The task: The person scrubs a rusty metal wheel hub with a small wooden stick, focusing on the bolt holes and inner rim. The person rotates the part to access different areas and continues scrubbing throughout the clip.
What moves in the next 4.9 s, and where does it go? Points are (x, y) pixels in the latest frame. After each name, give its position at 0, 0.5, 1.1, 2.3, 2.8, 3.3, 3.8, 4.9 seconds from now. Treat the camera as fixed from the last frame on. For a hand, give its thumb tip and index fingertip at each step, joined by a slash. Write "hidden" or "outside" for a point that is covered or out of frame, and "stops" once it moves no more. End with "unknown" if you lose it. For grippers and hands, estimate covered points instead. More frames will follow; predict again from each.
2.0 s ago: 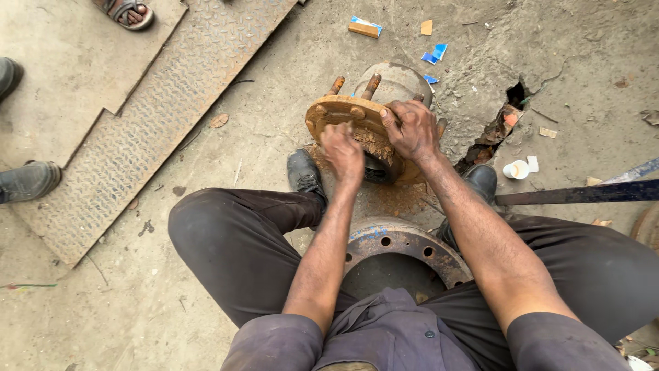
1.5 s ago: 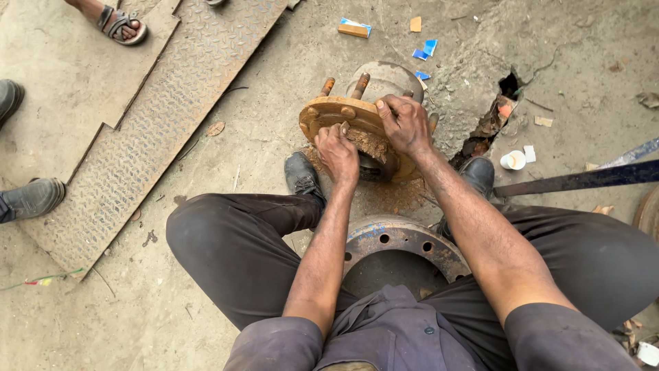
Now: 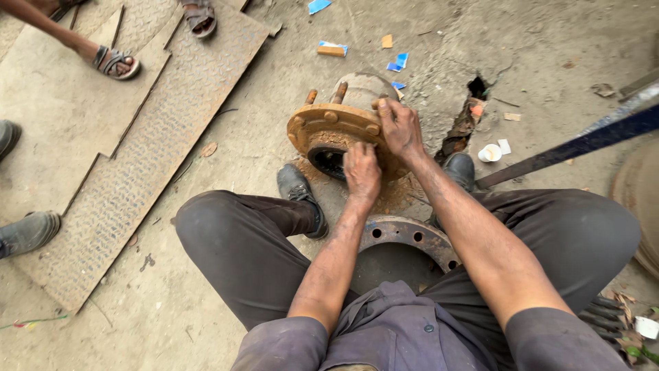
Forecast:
rusty metal wheel hub with studs: (350, 127) (362, 131) stops
small wooden stick: (372, 146) (363, 145) (398, 173) (391, 163) (378, 150) (386, 162) (399, 174) (387, 158)
left hand: (368, 156)/(368, 146) (363, 149)/(360, 142) (393, 170)/(392, 165) (372, 137)/(371, 110) (371, 141)/(368, 110) (367, 139)/(366, 111) stops
right hand: (383, 99)/(376, 105) (441, 96)/(416, 112) (409, 173)/(395, 176) (392, 168)/(392, 169) (380, 156)/(381, 161) (387, 169)/(386, 173) (395, 176)/(394, 187) (388, 163)/(387, 167)

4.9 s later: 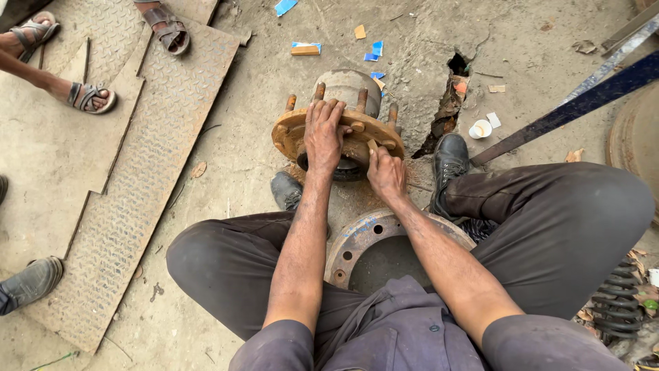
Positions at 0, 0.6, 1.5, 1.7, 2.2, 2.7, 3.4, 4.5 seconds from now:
small wooden stick: (373, 146) (382, 155) (366, 146) (381, 159) (365, 147) (369, 146) (378, 156) (372, 152)
right hand: (375, 151)/(375, 156) (381, 157)/(382, 161) (370, 153)/(373, 156) (382, 163)/(383, 169) (367, 152)/(370, 155) (373, 153)/(373, 156) (378, 159)/(383, 163) (378, 160)/(380, 162)

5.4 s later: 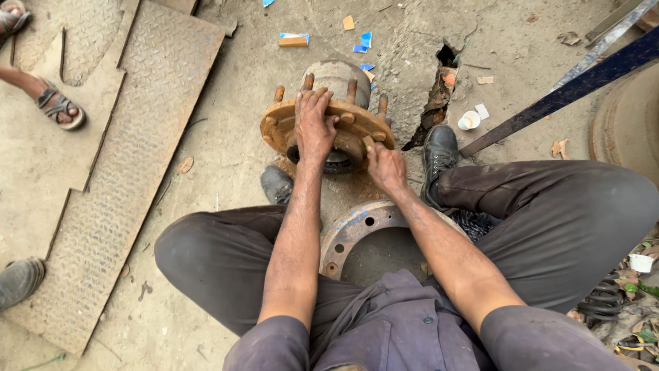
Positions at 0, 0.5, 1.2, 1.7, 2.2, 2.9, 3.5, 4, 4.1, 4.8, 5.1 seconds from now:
right hand: (374, 149)/(375, 157) (370, 151)/(370, 161) (368, 148)/(369, 155) (379, 151)/(380, 159) (370, 150)/(370, 159) (373, 151)/(368, 160) (364, 149)/(363, 149) (371, 152)/(373, 160) (364, 148)/(365, 156) (369, 144)/(371, 150) (368, 142)/(367, 150)

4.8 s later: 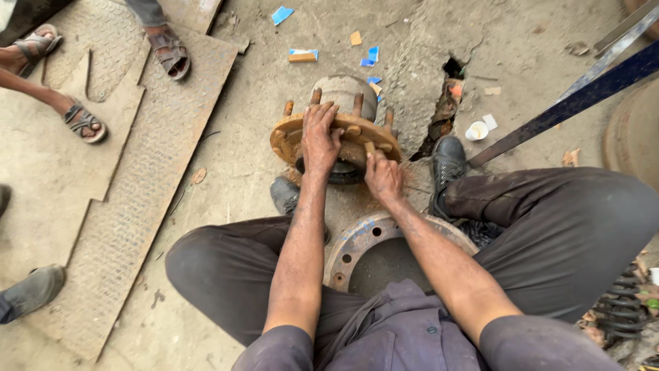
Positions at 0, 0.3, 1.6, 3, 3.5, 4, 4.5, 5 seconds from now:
small wooden stick: (370, 149) (367, 148) (366, 151) (381, 161) (379, 165) (384, 178) (384, 161) (383, 161)
right hand: (373, 157)/(375, 162) (371, 155)/(371, 162) (371, 159)/(369, 162) (392, 165)/(391, 162) (385, 169)/(388, 172) (390, 175)/(391, 176) (396, 165)/(396, 171) (389, 167)/(393, 171)

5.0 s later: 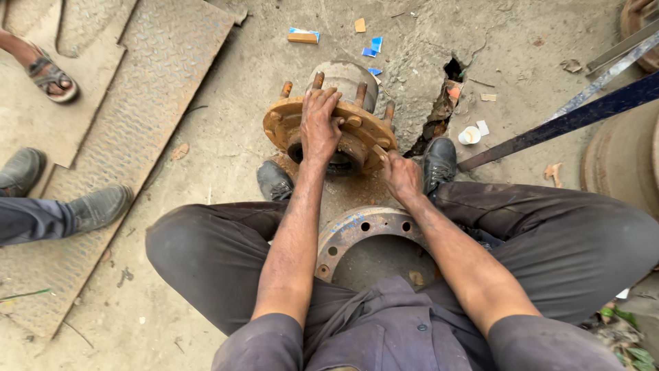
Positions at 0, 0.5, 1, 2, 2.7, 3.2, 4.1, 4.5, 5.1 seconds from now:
rusty metal wheel hub with studs: (332, 118) (329, 118) (327, 119) (330, 120) (212, 194) (226, 196) (360, 149) (341, 148) (292, 124)
small wooden stick: (379, 151) (386, 159) (386, 156) (378, 161) (252, 183) (296, 181) (380, 176) (366, 162) (322, 132)
left hand: (338, 118)/(338, 91) (336, 118)/(336, 92) (337, 119)/(337, 92) (338, 121)/(337, 95) (189, 215)/(166, 207) (214, 200)/(167, 184) (313, 119)/(314, 102) (284, 136)/(284, 129) (306, 126)/(315, 139)
right hand: (385, 158)/(388, 163) (392, 163)/(395, 167) (395, 161)/(400, 162) (385, 162)/(390, 166) (259, 193)/(263, 198) (306, 192)/(307, 195) (384, 182)/(385, 178) (371, 175)/(373, 179) (322, 135)/(330, 144)

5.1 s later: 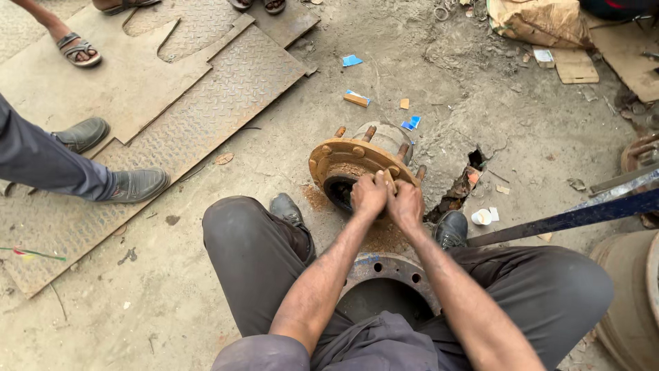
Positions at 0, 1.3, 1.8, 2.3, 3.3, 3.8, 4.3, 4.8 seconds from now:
rusty metal wheel hub with studs: (367, 168) (367, 158) (369, 159) (369, 157) (371, 160) (375, 161) (371, 157) (367, 152)
small wooden stick: (389, 181) (354, 148) (336, 152) (326, 153) (323, 141) (325, 141) (325, 139) (323, 146)
left hand: (381, 173)/(380, 186) (355, 152)/(352, 160) (334, 156)/(335, 163) (328, 157)/(327, 162) (322, 140)/(322, 144) (326, 140)/(326, 146) (325, 139)/(322, 142) (324, 145)/(320, 149)
right hand: (389, 184)/(391, 194) (384, 172)/(393, 133) (384, 170)/(393, 132) (384, 170)/(394, 132) (388, 174)/(398, 135) (387, 172)/(397, 134) (385, 169)/(398, 131) (384, 167)/(394, 128)

